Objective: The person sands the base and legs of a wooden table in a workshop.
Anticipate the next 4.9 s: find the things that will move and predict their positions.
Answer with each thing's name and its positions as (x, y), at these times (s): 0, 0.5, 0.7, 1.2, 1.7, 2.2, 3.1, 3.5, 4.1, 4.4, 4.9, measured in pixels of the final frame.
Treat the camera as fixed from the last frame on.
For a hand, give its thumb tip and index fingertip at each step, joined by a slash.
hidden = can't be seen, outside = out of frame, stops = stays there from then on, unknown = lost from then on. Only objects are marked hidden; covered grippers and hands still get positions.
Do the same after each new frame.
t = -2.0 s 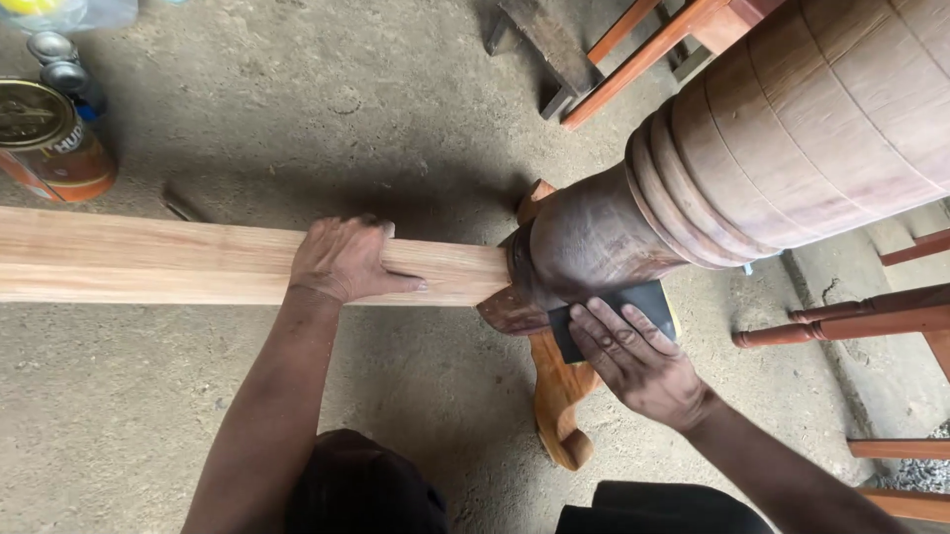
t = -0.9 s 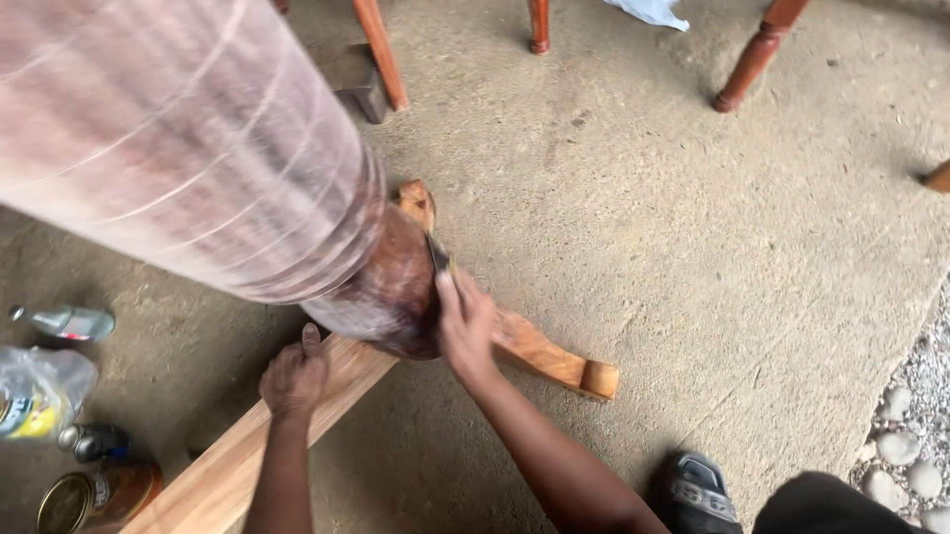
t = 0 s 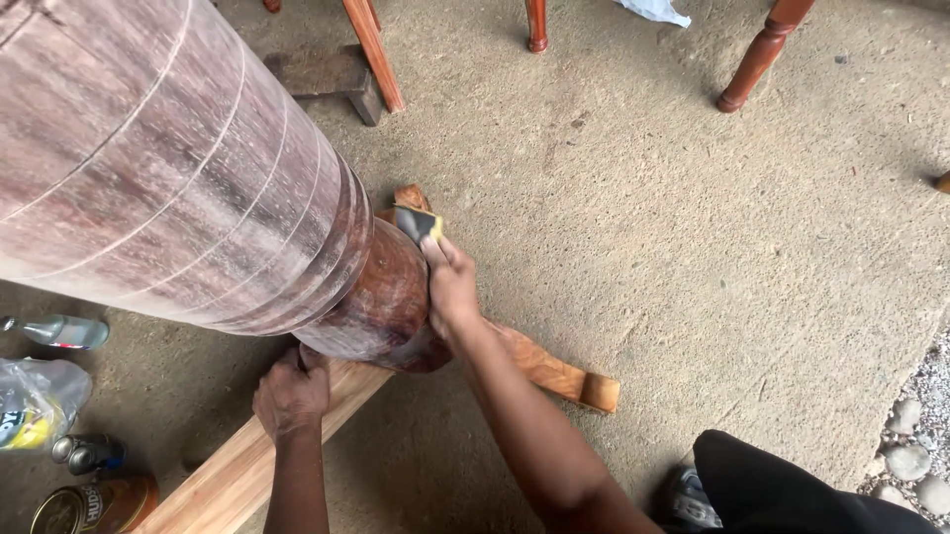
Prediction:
folded dark sandpaper with yellow backing: (419, 227) (409, 220) (432, 259) (407, 214) (400, 214) (455, 220) (413, 245) (427, 276) (432, 270) (429, 276) (385, 215)
right hand: (427, 244)/(421, 236) (426, 240)/(421, 228) (435, 273)/(426, 280) (424, 235)/(411, 233) (418, 232)/(405, 232) (459, 228)/(447, 224) (416, 256)/(404, 245) (447, 287)/(439, 258) (405, 279)/(395, 252) (404, 293)/(393, 265) (386, 237)/(370, 218)

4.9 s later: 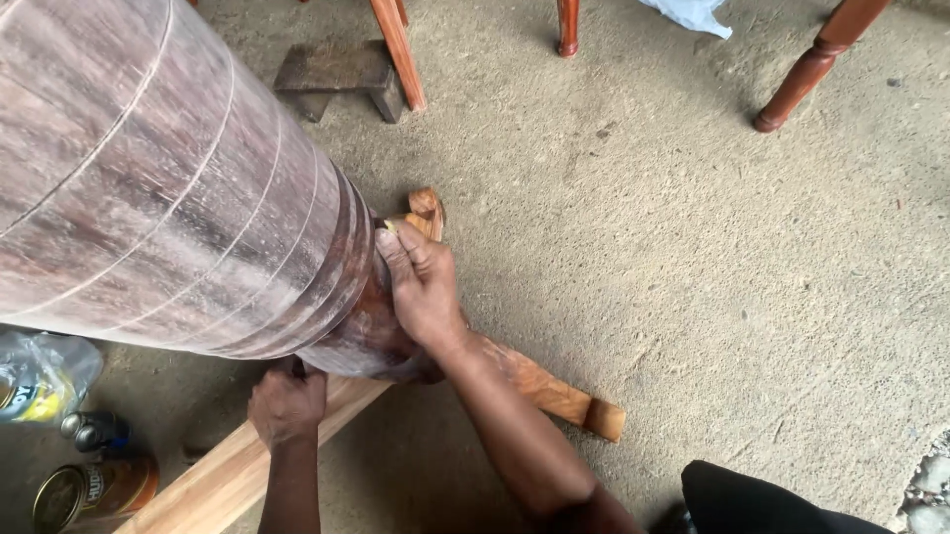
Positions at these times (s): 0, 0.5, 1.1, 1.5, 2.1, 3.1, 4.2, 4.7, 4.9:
folded dark sandpaper with yellow backing: (384, 228) (417, 289) (374, 196) (369, 193) (380, 207) (371, 180) (356, 162) (358, 224) (342, 135)
right hand: (383, 252)/(370, 230) (402, 291)/(389, 266) (385, 219)/(382, 200) (377, 214)/(355, 208) (388, 238)/(374, 213) (371, 197)/(360, 166) (367, 197)/(351, 169) (349, 235)/(342, 188) (354, 174)/(337, 151)

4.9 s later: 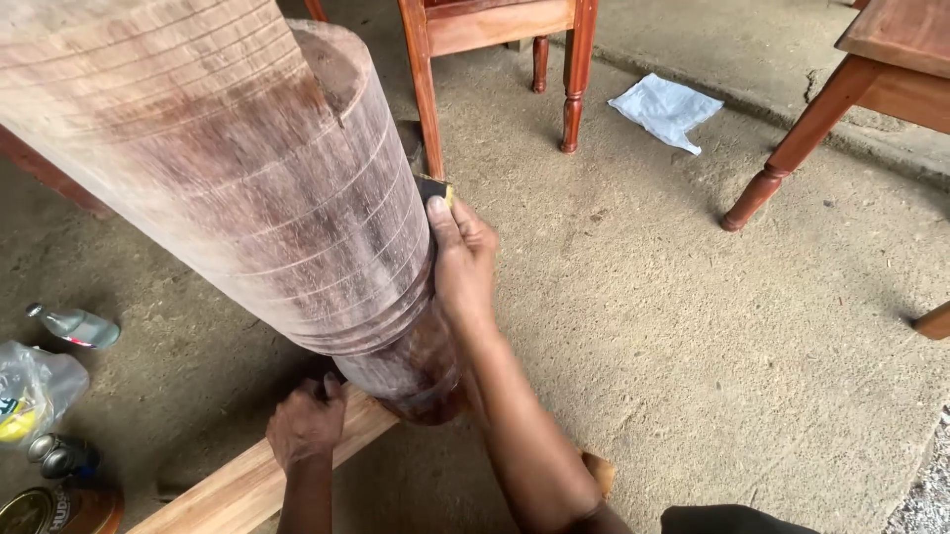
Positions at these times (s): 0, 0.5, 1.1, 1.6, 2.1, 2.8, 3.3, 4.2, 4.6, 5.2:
folded dark sandpaper with yellow backing: (435, 193) (424, 278) (437, 216) (456, 251) (434, 177) (448, 262) (451, 311) (395, 430) (409, 429) (411, 330)
left hand: (333, 380)/(324, 393) (330, 381)/(320, 397) (334, 375)/(322, 386) (336, 387)/(316, 394) (337, 377)/(326, 391) (351, 394)/(343, 382) (340, 389)/(337, 402) (327, 410)/(341, 390) (385, 455)/(393, 458) (320, 418)/(309, 381)
right hand: (440, 220)/(425, 204) (416, 321)/(413, 287) (442, 241)/(427, 225) (459, 252)/(442, 236) (433, 192)/(415, 178) (436, 278)/(437, 262) (451, 296)/(456, 272) (438, 424)/(433, 399) (402, 490)/(465, 440) (408, 345)/(431, 298)

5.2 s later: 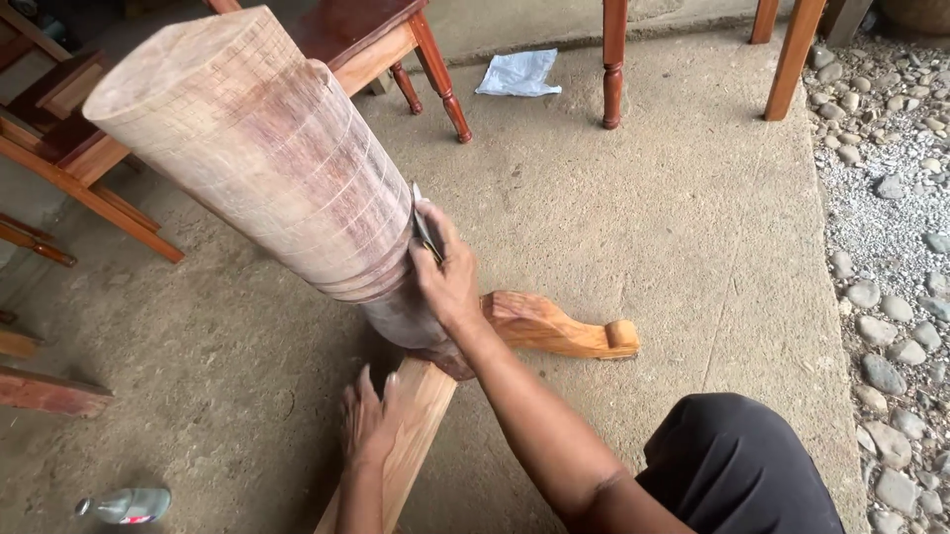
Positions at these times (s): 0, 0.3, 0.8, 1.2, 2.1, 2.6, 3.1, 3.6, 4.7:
folded dark sandpaper with yellow backing: (425, 231) (435, 236) (440, 206) (426, 218) (434, 205) (437, 200) (435, 183) (414, 167) (426, 195)
left hand: (393, 379)/(368, 365) (386, 387)/(368, 386) (389, 382)/(375, 395) (390, 383)/(375, 402) (395, 382)/(375, 398) (396, 385)/(373, 399) (393, 385)/(372, 401) (393, 392)/(372, 411) (396, 389)/(381, 406)
right hand: (429, 243)/(426, 203) (443, 225)/(427, 215) (431, 206)/(424, 196) (430, 214)/(423, 203) (426, 227)/(420, 202) (425, 227)/(419, 205) (429, 199)/(418, 184) (419, 187)/(405, 183) (414, 230)/(408, 208)

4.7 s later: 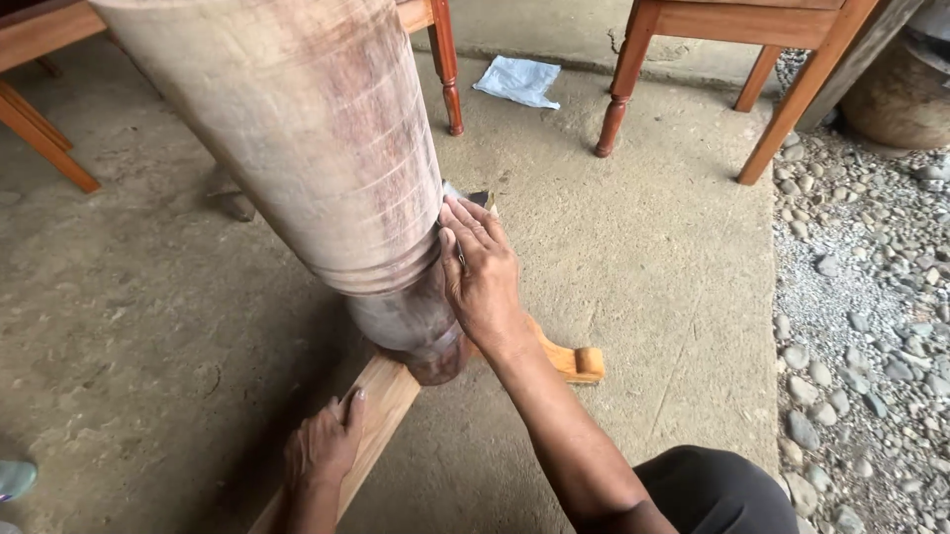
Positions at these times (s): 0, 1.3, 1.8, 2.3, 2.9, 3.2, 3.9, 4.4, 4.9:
folded dark sandpaper with yellow backing: (466, 202) (467, 152) (465, 174) (444, 152) (461, 216) (464, 229) (461, 245) (464, 236) (467, 220)
left hand: (364, 397)/(339, 412) (386, 424)/(339, 392) (389, 426)/(339, 397) (390, 419)/(342, 393) (391, 423)/(347, 397) (393, 425)/(346, 399) (391, 424)/(342, 391) stops
right hand: (445, 238)/(442, 212) (458, 190)/(449, 173) (457, 200)/(448, 179) (433, 152)/(430, 188) (458, 221)/(439, 248) (468, 215)/(452, 201) (462, 226)/(451, 213) (464, 218)/(448, 201) (465, 213)/(453, 223)

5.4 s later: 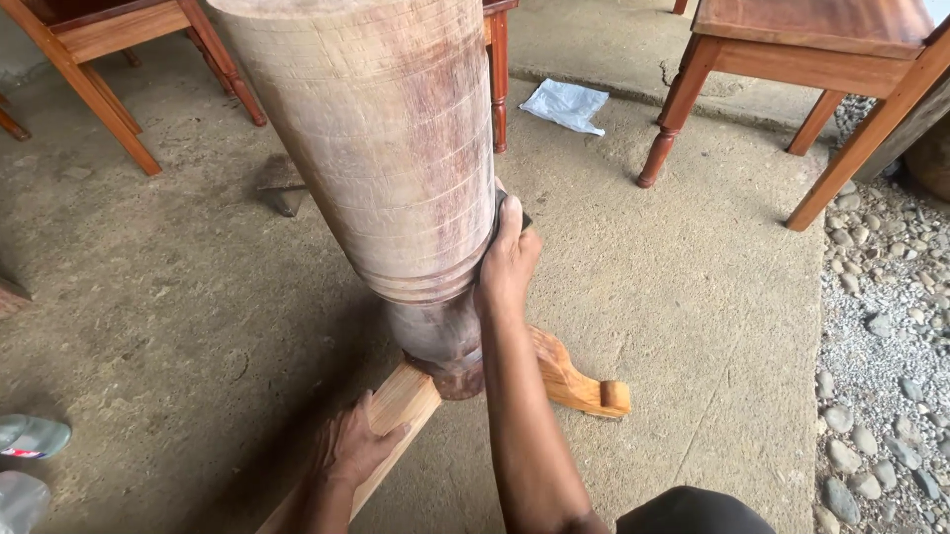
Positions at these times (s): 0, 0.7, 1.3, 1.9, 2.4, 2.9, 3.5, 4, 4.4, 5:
folded dark sandpaper with yellow backing: (514, 215) (362, 282) (499, 294) (504, 247) (504, 284) (502, 265) (496, 271) (509, 265) (505, 257) (498, 297)
right hand: (511, 212)/(493, 195) (409, 316)/(358, 309) (511, 282)/(508, 267) (508, 248)/(488, 242) (514, 266)/(493, 259) (513, 248)/(489, 277) (499, 263)/(486, 261) (509, 285)/(500, 261) (503, 281)/(496, 259) (510, 288)/(496, 265)

